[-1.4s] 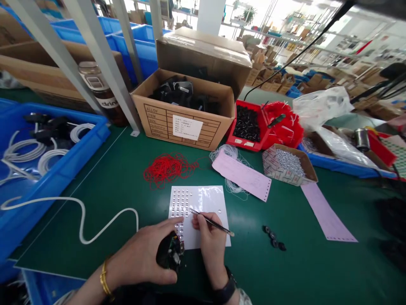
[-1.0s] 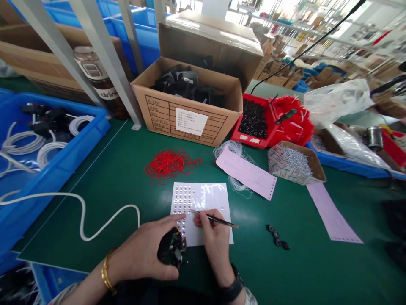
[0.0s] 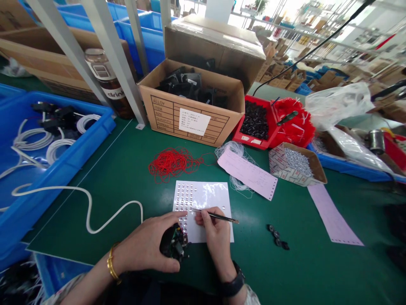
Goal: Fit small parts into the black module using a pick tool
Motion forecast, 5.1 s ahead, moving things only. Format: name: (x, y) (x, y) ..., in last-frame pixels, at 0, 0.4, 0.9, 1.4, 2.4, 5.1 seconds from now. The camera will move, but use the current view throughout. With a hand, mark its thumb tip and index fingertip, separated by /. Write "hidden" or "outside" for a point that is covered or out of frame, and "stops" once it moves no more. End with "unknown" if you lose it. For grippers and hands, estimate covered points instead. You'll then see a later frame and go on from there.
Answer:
black electronic module with white cable: (174, 242) (163, 222) (189, 211) (189, 212) (189, 212) (182, 208)
black tweezers pick tool: (214, 215) (217, 219) (227, 223) (223, 219) (223, 217) (233, 170)
small round silver sticker: (191, 209) (189, 211) (194, 220) (190, 216) (189, 215) hidden
left hand: (174, 269)/(187, 220) (165, 243)/(171, 212) (195, 225)/(191, 196) (194, 229)/(192, 198) (195, 229)/(193, 198) (184, 222)/(186, 205)
right hand: (204, 210)/(201, 215) (205, 214)/(206, 216) (224, 220)/(221, 223) (217, 216)/(216, 217) (214, 213)/(214, 215) (218, 164)/(219, 168)

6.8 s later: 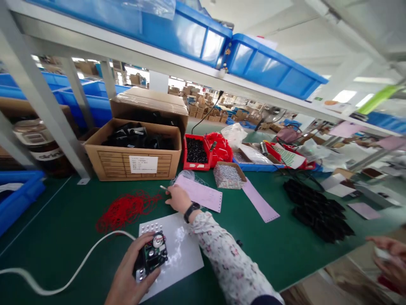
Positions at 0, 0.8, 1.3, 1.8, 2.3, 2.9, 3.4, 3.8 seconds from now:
black tweezers pick tool: (166, 190) (225, 213) (239, 251) (213, 261) (177, 281) (167, 232) (161, 223) (150, 227)
thin red rubber band: hidden (210, 224) (226, 280) (205, 295) outside (160, 254) (161, 243) (159, 244)
right hand: (165, 203)/(165, 198) (214, 221)/(217, 226) (238, 266)/(237, 260) (219, 261)/(218, 267) (169, 280)/(173, 287) (161, 237)/(165, 242) (156, 235)/(159, 237) (151, 235)/(154, 239)

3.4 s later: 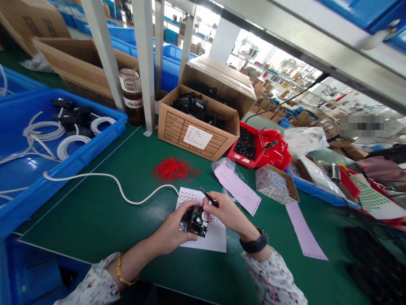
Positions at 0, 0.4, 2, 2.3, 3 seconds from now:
black electronic module with white cable: (196, 221) (196, 221) (194, 233) (197, 221) (196, 221)
black tweezers pick tool: (210, 198) (199, 197) hidden (213, 226) (212, 227)
left hand: (198, 239)/(199, 207) (197, 242)/(194, 200) (193, 214)/(195, 218) (188, 222)/(196, 202) (186, 233)/(193, 200)

